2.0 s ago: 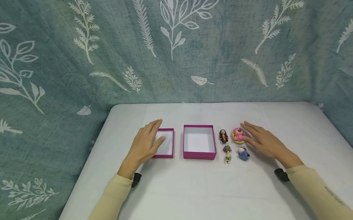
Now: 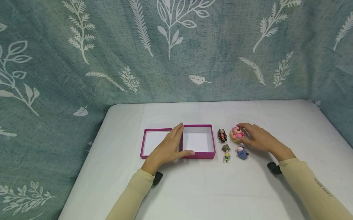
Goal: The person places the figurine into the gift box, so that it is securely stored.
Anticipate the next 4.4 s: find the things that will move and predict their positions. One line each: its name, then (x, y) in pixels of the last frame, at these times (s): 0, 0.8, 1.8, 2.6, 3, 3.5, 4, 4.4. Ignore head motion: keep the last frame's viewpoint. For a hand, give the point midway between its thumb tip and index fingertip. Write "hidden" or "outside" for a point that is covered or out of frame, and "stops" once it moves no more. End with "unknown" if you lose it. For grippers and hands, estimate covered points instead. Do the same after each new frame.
pink bear figurine on a yellow ring: (238, 134) (237, 134) (237, 134) (236, 132) (235, 130) (229, 129) (218, 130) (210, 132)
right hand: (239, 132) (239, 132) (240, 132) (239, 130) (237, 129) (232, 128) (221, 129) (214, 132)

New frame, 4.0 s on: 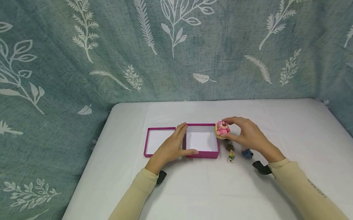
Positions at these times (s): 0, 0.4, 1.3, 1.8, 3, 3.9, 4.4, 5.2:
pink bear figurine on a yellow ring: (222, 130) (214, 132) (209, 136) stops
right hand: (226, 128) (218, 131) (211, 135) stops

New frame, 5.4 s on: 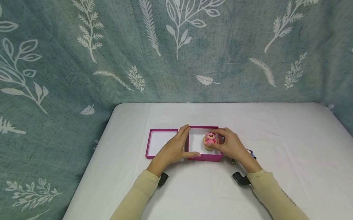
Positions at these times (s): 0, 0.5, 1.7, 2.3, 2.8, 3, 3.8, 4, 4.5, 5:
right hand: (213, 137) (213, 138) (213, 138) (213, 138) (213, 138) (213, 138) (214, 136) (215, 135) (223, 132) (241, 141)

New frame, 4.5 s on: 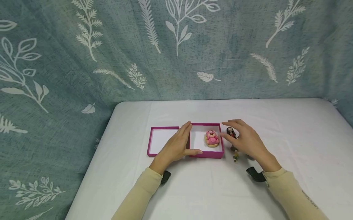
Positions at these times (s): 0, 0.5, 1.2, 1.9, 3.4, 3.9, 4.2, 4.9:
right hand: (224, 129) (243, 138) (250, 152) (249, 152) (249, 152) (250, 153) (249, 152) (249, 150)

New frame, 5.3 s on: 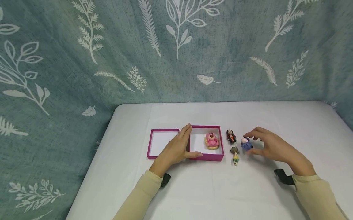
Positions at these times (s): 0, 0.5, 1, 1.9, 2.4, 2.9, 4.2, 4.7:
blue donkey figurine: (247, 144) (230, 138) (218, 140) (211, 144) (212, 144) (211, 145) (210, 148) (206, 147)
right hand: (246, 144) (231, 139) (219, 141) (214, 145) (214, 145) (214, 146) (212, 147) (209, 146)

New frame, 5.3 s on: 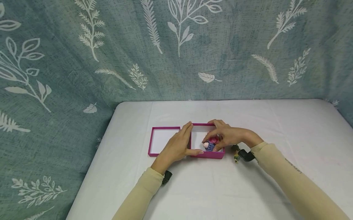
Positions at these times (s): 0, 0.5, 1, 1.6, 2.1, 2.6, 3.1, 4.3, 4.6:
right hand: (211, 146) (212, 147) (214, 148) (211, 145) (209, 146) (210, 146) (212, 143) (232, 131) (232, 131)

